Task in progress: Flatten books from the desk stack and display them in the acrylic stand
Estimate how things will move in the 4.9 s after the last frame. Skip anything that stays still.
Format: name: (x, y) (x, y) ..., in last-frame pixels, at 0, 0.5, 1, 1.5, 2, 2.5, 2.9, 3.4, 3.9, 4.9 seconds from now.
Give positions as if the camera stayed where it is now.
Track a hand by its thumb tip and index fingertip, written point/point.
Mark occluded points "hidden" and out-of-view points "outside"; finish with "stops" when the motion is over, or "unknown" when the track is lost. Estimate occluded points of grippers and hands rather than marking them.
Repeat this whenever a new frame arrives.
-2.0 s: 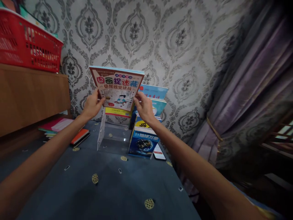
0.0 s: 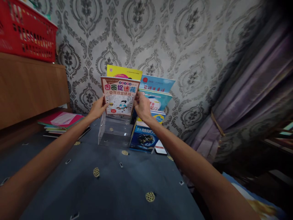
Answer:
brown-bordered picture puzzle book: (120, 97) (119, 105) (119, 104) (121, 104) (120, 104) stops
left hand: (108, 104)/(108, 98) (107, 106)/(107, 103) (107, 103)/(106, 99) (108, 102)/(106, 97) (107, 101)/(106, 97) (105, 102)/(105, 99) (104, 103)/(105, 100) (105, 100)/(107, 101) (105, 101)/(106, 102) (104, 105)/(105, 105)
right hand: (134, 100)/(132, 96) (134, 100)/(134, 86) (132, 103)/(125, 94) (130, 111)/(125, 106) (130, 112)/(125, 109) (129, 114)/(124, 110) (129, 116)/(122, 112) (128, 112)/(122, 108) (131, 110)/(125, 107) (130, 115)/(124, 112)

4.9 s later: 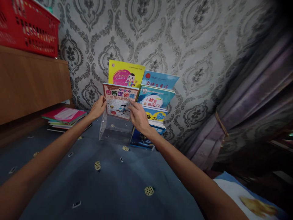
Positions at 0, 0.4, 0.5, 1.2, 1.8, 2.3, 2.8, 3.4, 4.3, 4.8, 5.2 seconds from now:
pink picture puzzle book: (64, 114) (64, 114) (64, 114) (64, 114) hidden hidden (74, 119) (74, 123) (71, 138) (83, 157) (96, 167)
left hand: (106, 101)/(106, 101) (103, 104)/(104, 101) (100, 107)/(101, 104) (81, 129)/(83, 123) unknown
right hand: (132, 111)/(126, 108) (129, 116)/(123, 113) (127, 122)/(121, 119) (117, 156)/(112, 155) (115, 158)/(112, 157) (115, 158)/(113, 158) (115, 158)/(113, 158) (116, 157)/(111, 157) stops

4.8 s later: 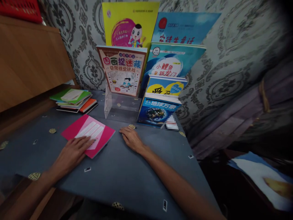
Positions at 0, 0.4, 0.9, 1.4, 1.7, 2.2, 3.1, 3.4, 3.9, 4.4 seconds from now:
pink picture puzzle book: (89, 134) (102, 142) (112, 144) (121, 145) (121, 144) (123, 145) (122, 145) (122, 145) (123, 143) (123, 140)
left hand: (85, 149)/(95, 140) (92, 143)/(92, 133) (100, 142)/(98, 136) (112, 133)/(114, 131) (113, 132)/(115, 132) (114, 132)/(117, 130) (125, 163)/(128, 147) (125, 164)/(128, 150) (125, 160)/(125, 153) (123, 154)/(123, 154)
right hand: (122, 133)/(118, 133) (122, 133)/(117, 132) (128, 133)/(125, 132) (113, 140)/(112, 131) (121, 142)/(123, 131) (133, 143)/(134, 132) (133, 142)/(133, 132) (134, 142)/(134, 132) (134, 143)/(133, 133) (137, 140)/(134, 137)

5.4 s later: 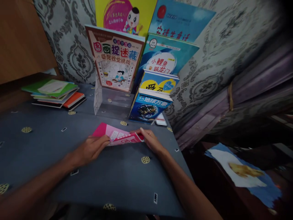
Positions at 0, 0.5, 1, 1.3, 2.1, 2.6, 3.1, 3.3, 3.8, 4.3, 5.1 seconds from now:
pink picture puzzle book: (117, 136) (115, 123) (113, 119) (112, 120) (111, 119) (112, 119) (110, 124) (111, 123) (111, 122) (109, 122) (112, 123)
left hand: (106, 142)/(110, 144) (95, 123)/(95, 132) (84, 113)/(96, 115) (100, 117)/(100, 115) (103, 129)/(105, 124) (100, 124)/(103, 121) (90, 98)/(98, 110) (93, 97)/(99, 112) (106, 122)/(109, 116) (105, 124)/(107, 117) (106, 125)/(109, 117)
right hand: (139, 128)/(131, 136) (135, 134)/(129, 127) (125, 129)/(124, 126) (123, 134)/(121, 131) (119, 137)/(117, 133) (119, 139)/(117, 135) (128, 100)/(129, 116) (130, 101)/(128, 117) (121, 113)/(118, 115) (118, 116)/(116, 116) (120, 122)/(117, 119)

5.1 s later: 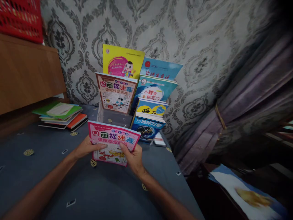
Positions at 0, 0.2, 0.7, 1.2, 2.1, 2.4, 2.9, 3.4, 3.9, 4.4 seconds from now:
pink picture puzzle book: (112, 144) (112, 145) (113, 145) (113, 143) (106, 175) (107, 176) (106, 176) (107, 175) (107, 174) (108, 171)
left hand: (107, 146)/(109, 138) (103, 154)/(109, 145) (102, 154)/(108, 147) (98, 133)/(104, 128) (101, 153)/(101, 144) (99, 152)/(102, 149) (99, 152)/(103, 150) (99, 152)/(102, 148) (103, 154)/(105, 152) (122, 171)/(129, 168)
right hand: (120, 143)/(117, 141) (119, 159)/(117, 156) (121, 161)/(117, 160) (128, 139)/(123, 135) (118, 162)/(122, 149) (124, 159)/(125, 149) (103, 154)/(97, 141) (107, 158)/(106, 145) (130, 151)/(124, 144) (125, 155)/(123, 146)

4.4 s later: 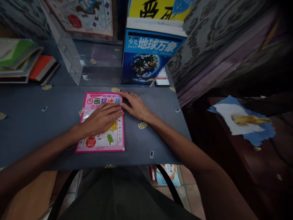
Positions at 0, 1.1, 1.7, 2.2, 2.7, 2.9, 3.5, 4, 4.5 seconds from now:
pink picture puzzle book: (102, 121) (100, 122) (100, 122) (102, 123) (102, 123) (103, 124) (96, 106) (96, 100) (93, 88)
left hand: (117, 118)/(124, 115) (96, 101)/(102, 98) (97, 104)/(102, 100) (91, 103)/(91, 94) (81, 97)/(77, 90) (83, 104)/(82, 100) (78, 95)/(79, 86) (80, 104)/(83, 98) (72, 101)/(80, 100)
right hand: (119, 103)/(116, 94) (87, 145)/(80, 142) (85, 170)/(77, 155) (108, 108)/(109, 98) (109, 108)/(110, 98) (109, 108)/(110, 96) (111, 100)/(108, 99) (117, 103)/(118, 107) (115, 88)/(110, 87)

